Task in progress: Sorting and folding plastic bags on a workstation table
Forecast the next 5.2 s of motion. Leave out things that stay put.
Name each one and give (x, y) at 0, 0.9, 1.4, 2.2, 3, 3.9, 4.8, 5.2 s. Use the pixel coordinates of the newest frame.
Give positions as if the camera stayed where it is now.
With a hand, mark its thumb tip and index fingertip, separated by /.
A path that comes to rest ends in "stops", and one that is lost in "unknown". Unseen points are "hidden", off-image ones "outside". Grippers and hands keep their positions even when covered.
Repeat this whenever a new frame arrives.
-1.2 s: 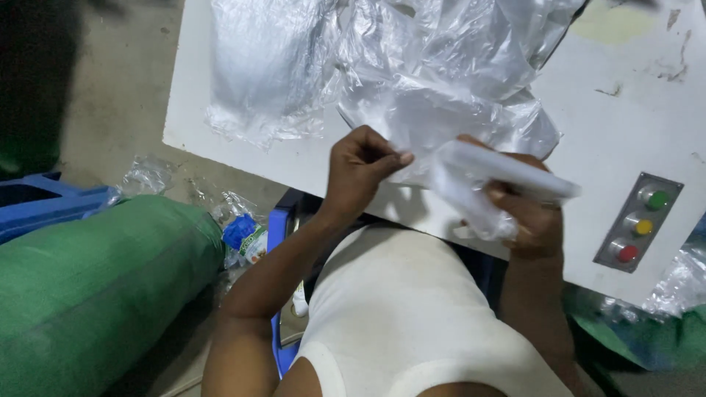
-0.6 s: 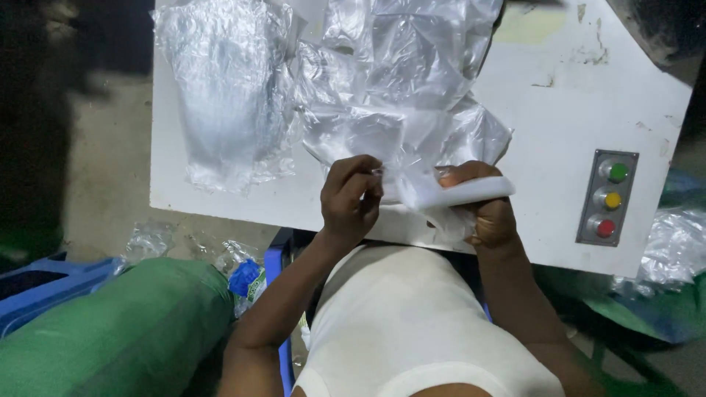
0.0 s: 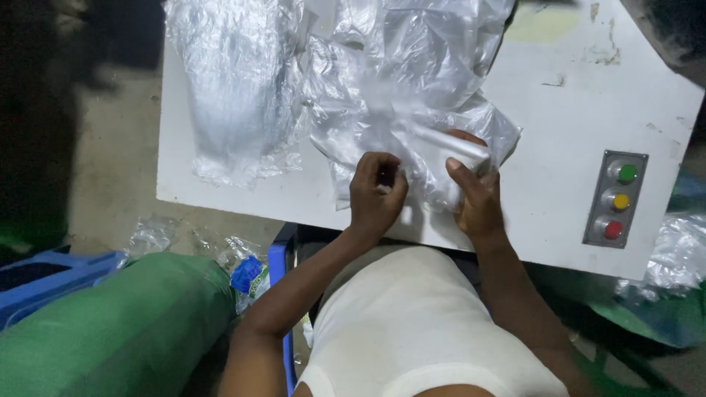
folded clear plastic bag packet: (425, 154) (416, 158) (439, 153) (501, 171) (518, 193) (468, 218) (451, 213) (458, 206)
left hand: (398, 169)/(398, 164) (445, 203)/(447, 202) (461, 219)/(462, 216) (500, 206)/(512, 175) (538, 216)/(534, 213) (462, 189)/(467, 182) (434, 206)/(436, 198) (456, 185)/(456, 182)
right hand: (442, 159)/(444, 141) (443, 177)/(437, 179) (473, 172)/(446, 181) (531, 143)/(551, 111) (586, 207)/(616, 167) (486, 195)/(488, 185) (449, 212)/(448, 203) (469, 194)/(469, 177)

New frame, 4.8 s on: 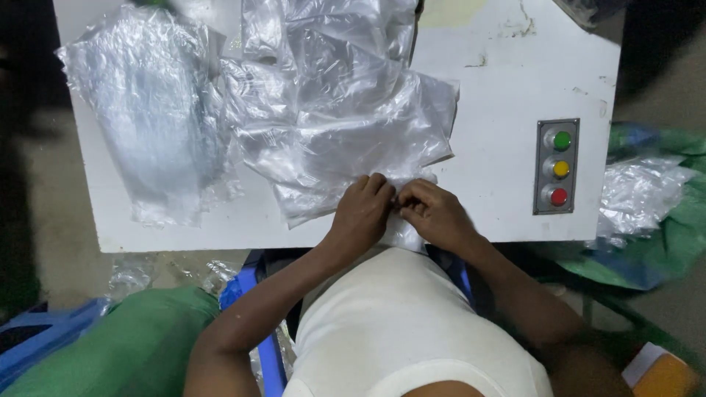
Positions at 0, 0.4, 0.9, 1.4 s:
folded clear plastic bag packet: (405, 210) (409, 202) (391, 144) (339, 125)
left hand: (389, 205)/(389, 197) (405, 182)/(404, 179) (365, 174)/(340, 132) (254, 134)/(214, 111)
right hand: (401, 209)/(399, 202) (417, 189)/(413, 173) (416, 143)/(424, 132) (492, 95)/(512, 76)

